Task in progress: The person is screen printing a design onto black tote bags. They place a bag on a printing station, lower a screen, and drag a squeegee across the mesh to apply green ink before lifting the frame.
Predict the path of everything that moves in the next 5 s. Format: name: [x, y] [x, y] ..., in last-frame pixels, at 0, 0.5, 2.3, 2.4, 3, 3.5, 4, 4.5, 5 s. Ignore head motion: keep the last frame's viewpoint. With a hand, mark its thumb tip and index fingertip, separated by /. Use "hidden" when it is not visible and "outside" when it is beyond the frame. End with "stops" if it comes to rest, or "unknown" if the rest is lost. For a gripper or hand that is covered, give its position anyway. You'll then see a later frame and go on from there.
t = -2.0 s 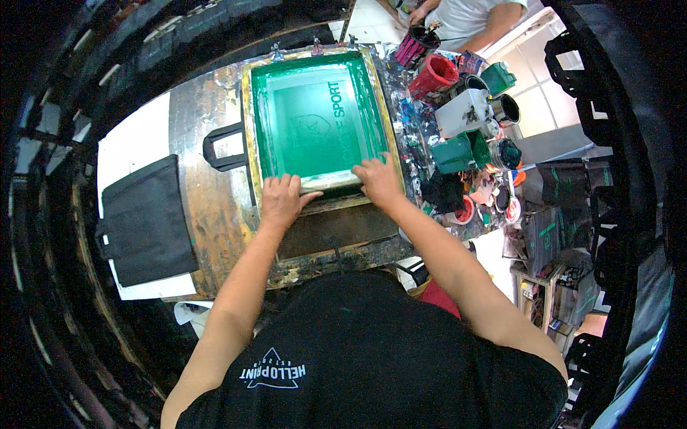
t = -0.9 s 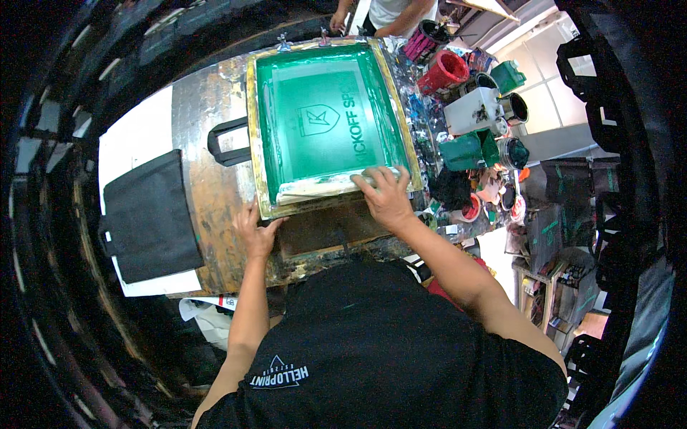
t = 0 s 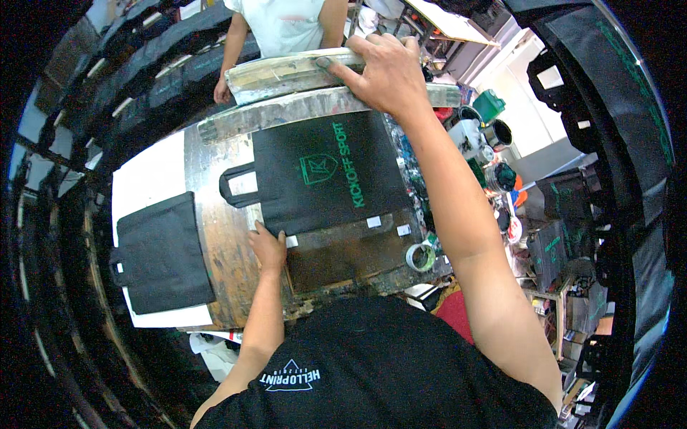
wooden screen printing frame with green mesh: [322, 105] [316, 97] [327, 94] [318, 96] [317, 94] [317, 90] stops
wooden squeegee: [317, 71] [309, 61] [321, 63] [311, 65] [315, 65] [311, 63] [310, 59] [309, 57] [305, 57]
black tote bag: [322, 174] [297, 168] hidden hidden hidden hidden hidden hidden hidden
black tote bag: [163, 255] [163, 255] [161, 246] [152, 253] [255, 191] [283, 171] [322, 171] stops
left hand: [281, 235]/[252, 222] [225, 197]/[217, 187] [176, 277]/[176, 272] [164, 272]/[166, 270] [315, 207]/[301, 193] [330, 247]/[314, 209] [379, 246]/[361, 210] [384, 245]/[368, 211] [367, 259]/[349, 225]
right hand: [330, 67]/[356, 52] [328, 56]/[352, 45] [335, 66]/[353, 51] [334, 64]/[353, 48] [335, 60]/[353, 45] [333, 53]/[352, 36] [321, 44]/[357, 50] [322, 42]/[358, 42] [332, 52]/[351, 35]

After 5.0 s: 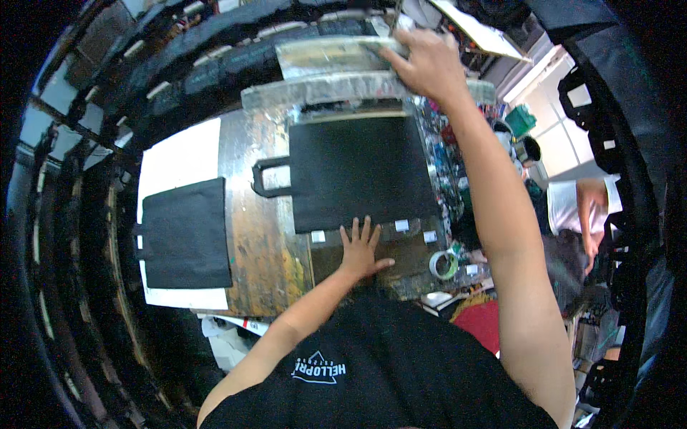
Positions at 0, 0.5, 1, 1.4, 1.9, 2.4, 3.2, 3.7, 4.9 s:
wooden screen printing frame with green mesh: [360, 86] [370, 97] [364, 143] [362, 158] [365, 157] [365, 160] [361, 171] [362, 162] [362, 162]
wooden squeegee: [354, 56] [362, 66] [367, 188] [362, 193] [364, 175] [371, 206] [343, 110] [349, 112] [361, 182]
black tote bag: [357, 174] [272, 175] stops
left hand: [392, 261]/[378, 226] [365, 199]/[356, 178] [276, 221]/[304, 219] [286, 230]/[310, 229] [286, 229]/[309, 230] [290, 228]/[309, 232] [288, 238]/[311, 248] [320, 213]/[309, 217] [352, 191]/[331, 184]
right hand: [381, 53]/[398, 40] [380, 63]/[402, 57] [387, 195]/[396, 171] [390, 197]/[384, 173] [394, 183]/[393, 158] [403, 200]/[395, 189] [362, 114]/[355, 95] [369, 110]/[363, 101] [390, 187]/[385, 175]

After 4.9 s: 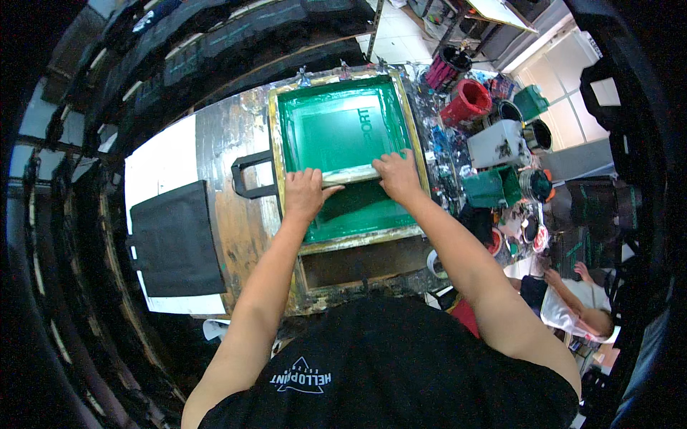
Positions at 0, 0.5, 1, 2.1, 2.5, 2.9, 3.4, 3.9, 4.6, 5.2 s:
wooden screen printing frame with green mesh: [347, 156] [347, 156] [347, 156] [349, 149] [345, 140] [340, 83] [336, 68] [365, 91] [354, 93] [348, 86]
wooden squeegee: [349, 176] [357, 214] [356, 214] [358, 207] [340, 119] [333, 41] [327, 22] [352, 57] [329, 66] [333, 54]
black tote bag: [253, 175] [253, 175] [253, 175] [253, 175] [253, 175] [348, 157] [315, 157] [230, 159] [230, 159] hidden
left hand: [339, 188]/[316, 183] [349, 228]/[327, 219] [352, 224]/[328, 214] [314, 244]/[283, 216] [277, 180]/[236, 157] [304, 223]/[273, 210] [235, 189]/[229, 180] [192, 238]/[174, 234] [209, 270]/[198, 260] [186, 241]/[186, 233]
right hand: [382, 179]/[377, 166] [394, 216]/[388, 205] [385, 217]/[383, 197] [378, 211]/[372, 193] [349, 126]/[374, 87] [332, 40]/[364, 17] [330, 18]/[364, 5] [351, 55]/[380, 33] [333, 59]/[365, 42] [333, 50]/[364, 32]

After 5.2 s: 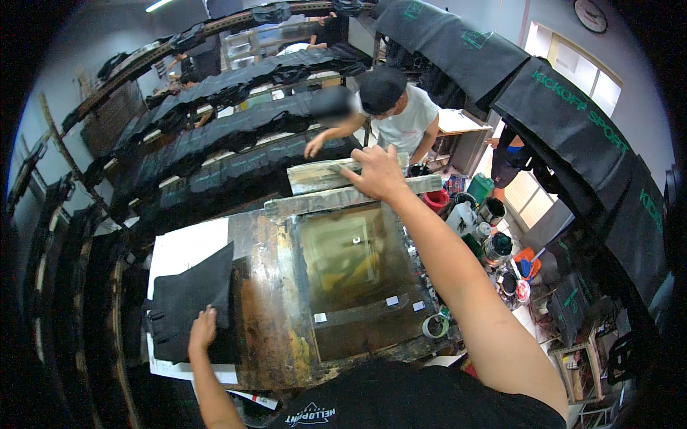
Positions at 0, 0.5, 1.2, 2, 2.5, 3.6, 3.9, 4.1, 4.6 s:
wooden screen printing frame with green mesh: [349, 197] [349, 197] [345, 184] [344, 186] [350, 244] [351, 255] stops
wooden squeegee: [341, 174] [338, 172] [340, 162] [340, 162] [357, 265] [352, 263] [344, 227] [336, 212] [338, 205]
black tote bag: [193, 306] [297, 275] [341, 259] [275, 269] stops
left hand: [213, 311]/[211, 308] [355, 300]/[337, 280] [379, 316]/[365, 284] [376, 305]/[356, 280] [270, 302]/[303, 301] [292, 315]/[311, 318] [291, 320]/[312, 323] [292, 320]/[312, 327] [326, 318]/[329, 338]
right hand: [342, 171]/[357, 161] [340, 169]/[356, 159] [338, 157]/[353, 145] [339, 158]/[354, 144] [375, 270]/[367, 250] [367, 259]/[357, 250] [360, 229]/[348, 216] [350, 214]/[340, 199] [352, 207]/[344, 193]

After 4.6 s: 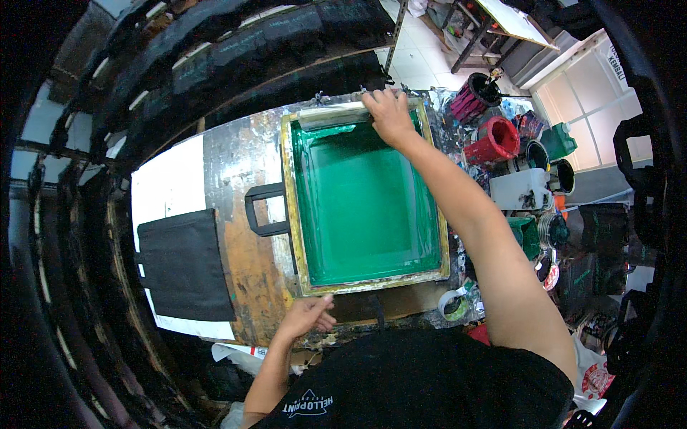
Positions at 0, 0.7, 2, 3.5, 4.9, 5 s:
wooden screen printing frame with green mesh: [365, 198] [365, 198] [365, 198] [365, 198] [357, 98] [357, 103]
wooden squeegee: [354, 114] [345, 124] [368, 234] [376, 262] [346, 70] [341, 71]
black tote bag: [265, 209] [265, 209] [265, 209] [265, 209] [367, 201] [364, 203]
left hand: [325, 290]/[329, 302] [334, 134]/[317, 117] [353, 247]/[332, 239] [323, 284]/[301, 262] [315, 255]/[294, 244] [313, 254]/[295, 245]
right hand: [376, 117]/[365, 97] [369, 124]/[359, 113] [408, 233]/[404, 223] [387, 271]/[376, 259] [340, 70]/[394, 39] [337, 72]/[394, 44]

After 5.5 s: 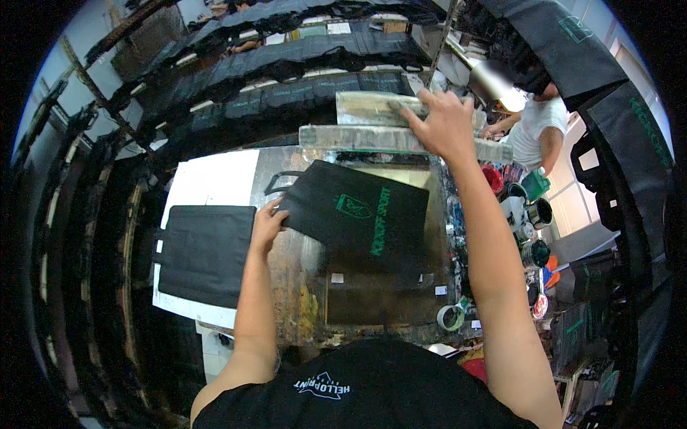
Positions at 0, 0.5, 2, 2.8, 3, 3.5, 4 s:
wooden screen printing frame with green mesh: [397, 139] [399, 147] [398, 145] [392, 148] [393, 150] [400, 148] [388, 213]
wooden squeegee: [399, 110] [402, 118] [404, 121] [401, 126] [401, 128] [401, 127] [390, 248]
black tote bag: [357, 214] [270, 202] hidden hidden hidden hidden hidden
black tote bag: [206, 254] [206, 254] [291, 232] [361, 225] [380, 223] [300, 217] [300, 217]
left hand: [286, 214]/[283, 200] [208, 220]/[186, 215] [347, 251]/[335, 237] unknown
right hand: [399, 109]/[422, 104] [397, 119]/[416, 108] [402, 120]/[423, 107] [393, 114]/[423, 114] [392, 113]/[423, 116] [394, 117]/[424, 121] [408, 253]/[402, 231]

